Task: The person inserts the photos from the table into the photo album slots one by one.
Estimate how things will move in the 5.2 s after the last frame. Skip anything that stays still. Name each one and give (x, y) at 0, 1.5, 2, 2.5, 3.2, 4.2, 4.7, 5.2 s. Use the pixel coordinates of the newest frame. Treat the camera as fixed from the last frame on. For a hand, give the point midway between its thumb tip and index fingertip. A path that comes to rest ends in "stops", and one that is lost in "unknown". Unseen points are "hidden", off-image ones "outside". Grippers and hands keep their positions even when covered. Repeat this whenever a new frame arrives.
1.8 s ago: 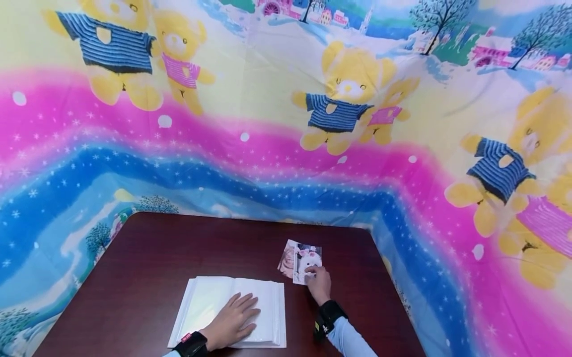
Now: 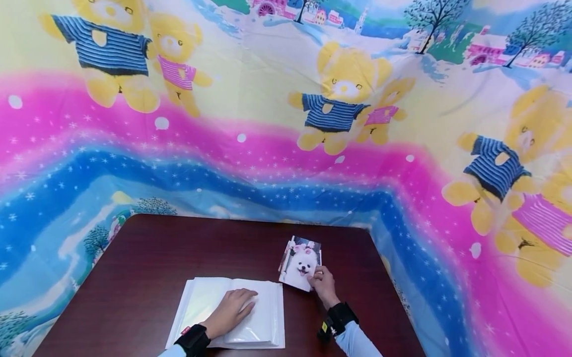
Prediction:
white puppy close-up photo: (302, 264) (268, 272) (265, 252) (261, 253) (260, 258) (259, 262) (258, 264) (255, 266)
left hand: (255, 300) (242, 298) (248, 304) stops
right hand: (310, 276) (284, 264) (282, 250) (278, 252) (278, 250) (269, 243) (269, 250) (263, 253)

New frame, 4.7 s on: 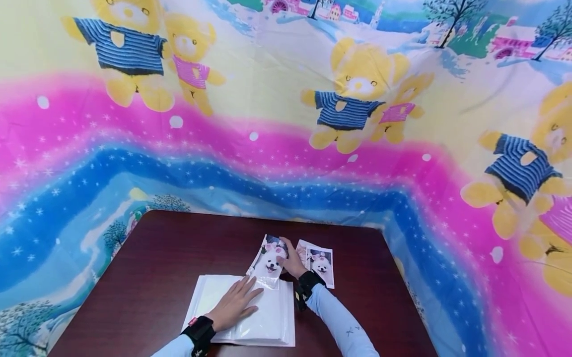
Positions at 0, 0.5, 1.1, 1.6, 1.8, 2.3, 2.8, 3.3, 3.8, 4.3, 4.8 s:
white puppy close-up photo: (269, 262) (266, 264) (263, 281) (262, 292) (262, 299) (261, 307) (251, 301) hidden hidden hidden hidden
left hand: (259, 299) (260, 299) (259, 299) (259, 299) (259, 299) (260, 299) (251, 276) (224, 270) (207, 282) (209, 289) (258, 307)
right hand: (280, 248) (274, 252) (268, 260) (265, 273) (265, 279) (266, 282) (261, 275) (231, 296) (233, 306) (260, 300) (300, 279)

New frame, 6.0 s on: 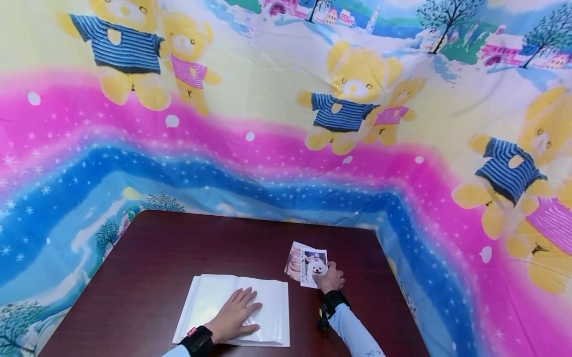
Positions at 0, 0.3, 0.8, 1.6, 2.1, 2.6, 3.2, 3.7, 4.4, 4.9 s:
white-bordered puppy photo: (314, 268) (314, 267) (310, 261) (272, 280) (263, 289) (276, 255) (272, 250) (267, 258) (264, 261) (259, 276)
left hand: (260, 317) (260, 317) (259, 309) (252, 283) (249, 292) (253, 301) stops
right hand: (321, 271) (322, 268) (323, 263) (282, 286) (273, 276) (290, 248) (285, 248) (283, 247) (274, 246) (264, 257)

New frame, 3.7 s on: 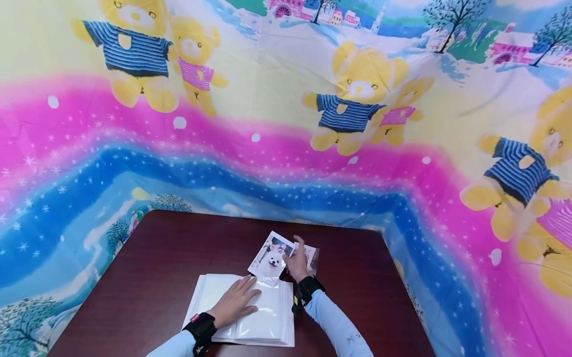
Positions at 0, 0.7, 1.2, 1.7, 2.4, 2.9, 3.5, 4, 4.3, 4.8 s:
white-bordered puppy photo: (272, 258) (269, 261) (264, 276) (263, 285) (261, 298) (260, 305) hidden hidden hidden hidden
left hand: (258, 301) (259, 299) (258, 300) (258, 299) (259, 298) (259, 297) (245, 264) (213, 272) (207, 278) (221, 282)
right hand: (289, 247) (279, 246) (270, 257) (268, 264) (264, 280) (264, 281) (246, 280) (230, 309) (231, 313) (246, 301)

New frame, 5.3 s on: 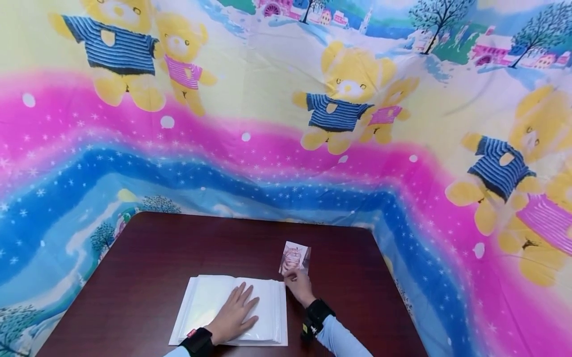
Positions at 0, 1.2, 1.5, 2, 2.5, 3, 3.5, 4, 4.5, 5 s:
ginger cat photo: (295, 261) (295, 262) (297, 259) (285, 263) (261, 282) (258, 289) (275, 254) (268, 251) (265, 254) (261, 260)
left hand: (257, 308) (258, 311) (258, 310) (254, 290) (248, 284) (245, 291) (249, 299) stops
right hand: (285, 279) (304, 273) (307, 270) (294, 276) (272, 294) (273, 279) (290, 251) (282, 250) (280, 253) (276, 247)

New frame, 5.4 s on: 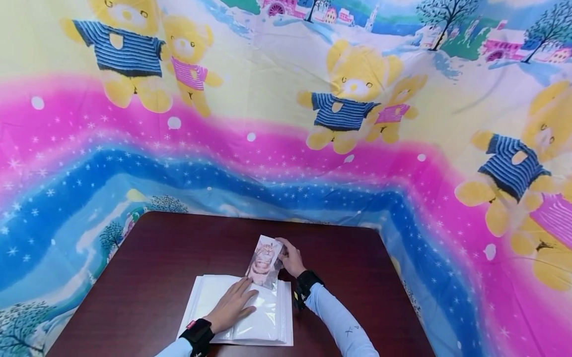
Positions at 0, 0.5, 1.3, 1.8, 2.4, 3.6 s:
ginger cat photo: (265, 262) (261, 273) (258, 292) (257, 304) stops
left hand: (256, 301) (255, 299) (256, 298) (255, 298) (235, 295) (201, 275)
right hand: (277, 248) (271, 255) (267, 267) (267, 276) (267, 287) (275, 297)

